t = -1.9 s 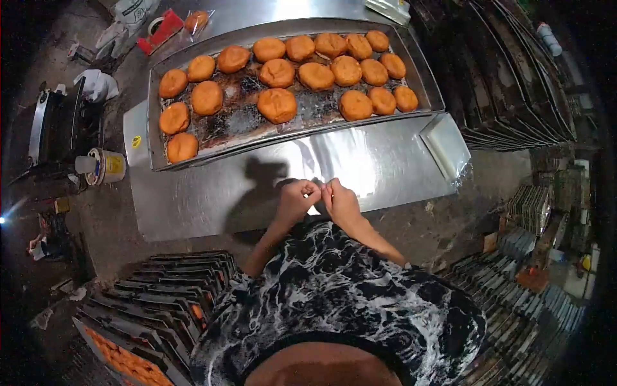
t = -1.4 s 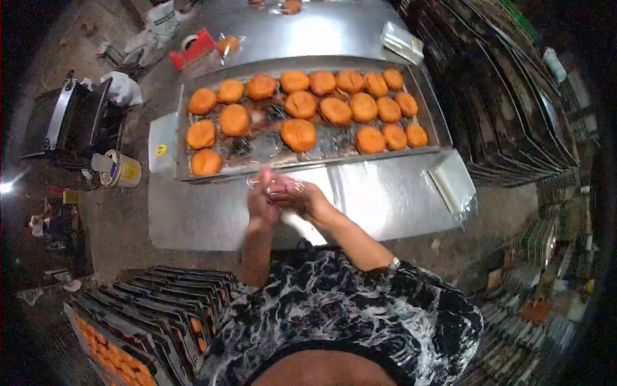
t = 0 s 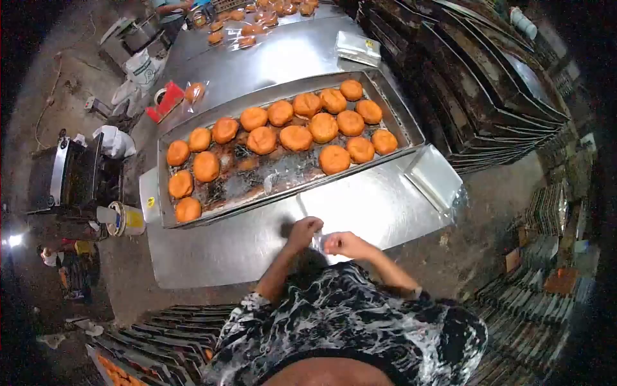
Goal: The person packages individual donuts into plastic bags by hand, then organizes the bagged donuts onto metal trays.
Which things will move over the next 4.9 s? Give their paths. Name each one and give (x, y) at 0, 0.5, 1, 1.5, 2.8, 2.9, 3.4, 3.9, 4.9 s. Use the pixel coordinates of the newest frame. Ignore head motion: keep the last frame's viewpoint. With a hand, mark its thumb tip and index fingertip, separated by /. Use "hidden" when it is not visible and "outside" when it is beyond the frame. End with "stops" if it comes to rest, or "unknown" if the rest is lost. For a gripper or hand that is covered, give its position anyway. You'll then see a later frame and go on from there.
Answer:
round golden donut: (296, 138) (296, 138) (288, 137) (245, 185) hidden hidden hidden hidden hidden
round golden donut: (384, 142) (384, 142) (384, 142) (384, 142) (384, 142) (384, 142) (384, 142) (379, 138) (272, 190)
clear plastic bag: (319, 238) (326, 227) (206, 217) (186, 232) hidden hidden hidden hidden hidden
clear plastic bag: hidden hidden hidden hidden (337, 226) (338, 241) (343, 222) (284, 189) (253, 179)
left hand: (325, 226)/(326, 226) (337, 224)/(338, 219) (209, 225)/(211, 218) (179, 241)/(178, 231) (343, 235)/(343, 232) (339, 246)/(339, 245) (345, 229)/(348, 222) (278, 190)/(280, 187) (247, 192)/(250, 171)
right hand: (326, 240)/(325, 240) (341, 217)/(334, 213) (294, 137)/(306, 117) (253, 186)/(256, 165) (340, 244)/(347, 245) (342, 251)/(354, 256) (347, 228)/(342, 219) (370, 138)/(382, 132) (277, 206)/(282, 157)

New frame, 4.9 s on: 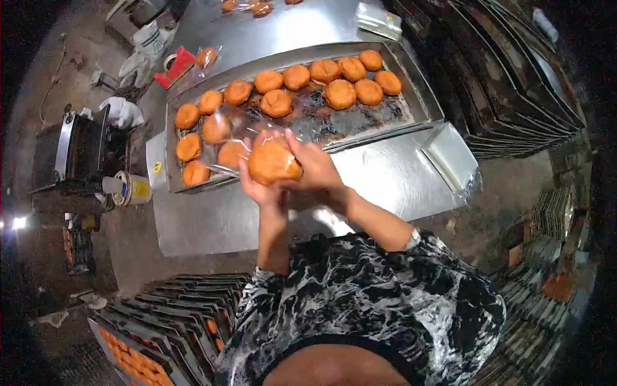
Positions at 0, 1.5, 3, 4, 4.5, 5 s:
round golden donut: (388, 83) (388, 83) (305, 66) hidden hidden hidden
round golden donut: (339, 95) (339, 95) (339, 95) (339, 95) (266, 165) (296, 148)
clear plastic bag: hidden (332, 131) (303, 69) hidden hidden hidden
clear plastic bag: hidden hidden hidden (288, 155) (245, 164) (297, 150)
left hand: (252, 161)/(257, 139) (336, 138)/(341, 133) (348, 206)/(346, 195) (290, 162)/(294, 153) (237, 168)/(230, 159) (322, 178)/(321, 171)
right hand: (282, 176)/(289, 126) (362, 148)/(351, 140) (305, 67)/(306, 59) (306, 161)/(294, 157) (271, 180)/(261, 163) (302, 144)/(302, 142)

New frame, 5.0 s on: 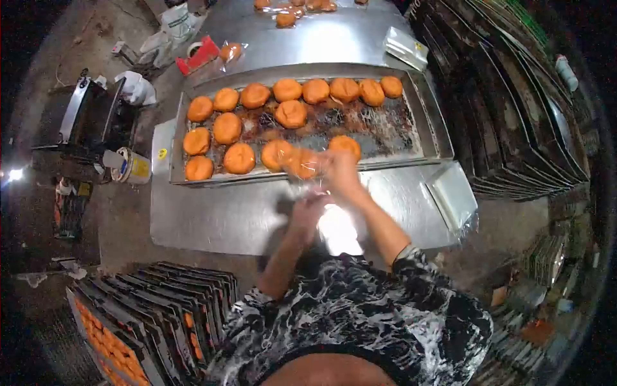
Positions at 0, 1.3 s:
left hand: (327, 200)/(327, 193) (211, 190)/(214, 181)
right hand: (313, 162)/(313, 160) (266, 158)/(277, 145)

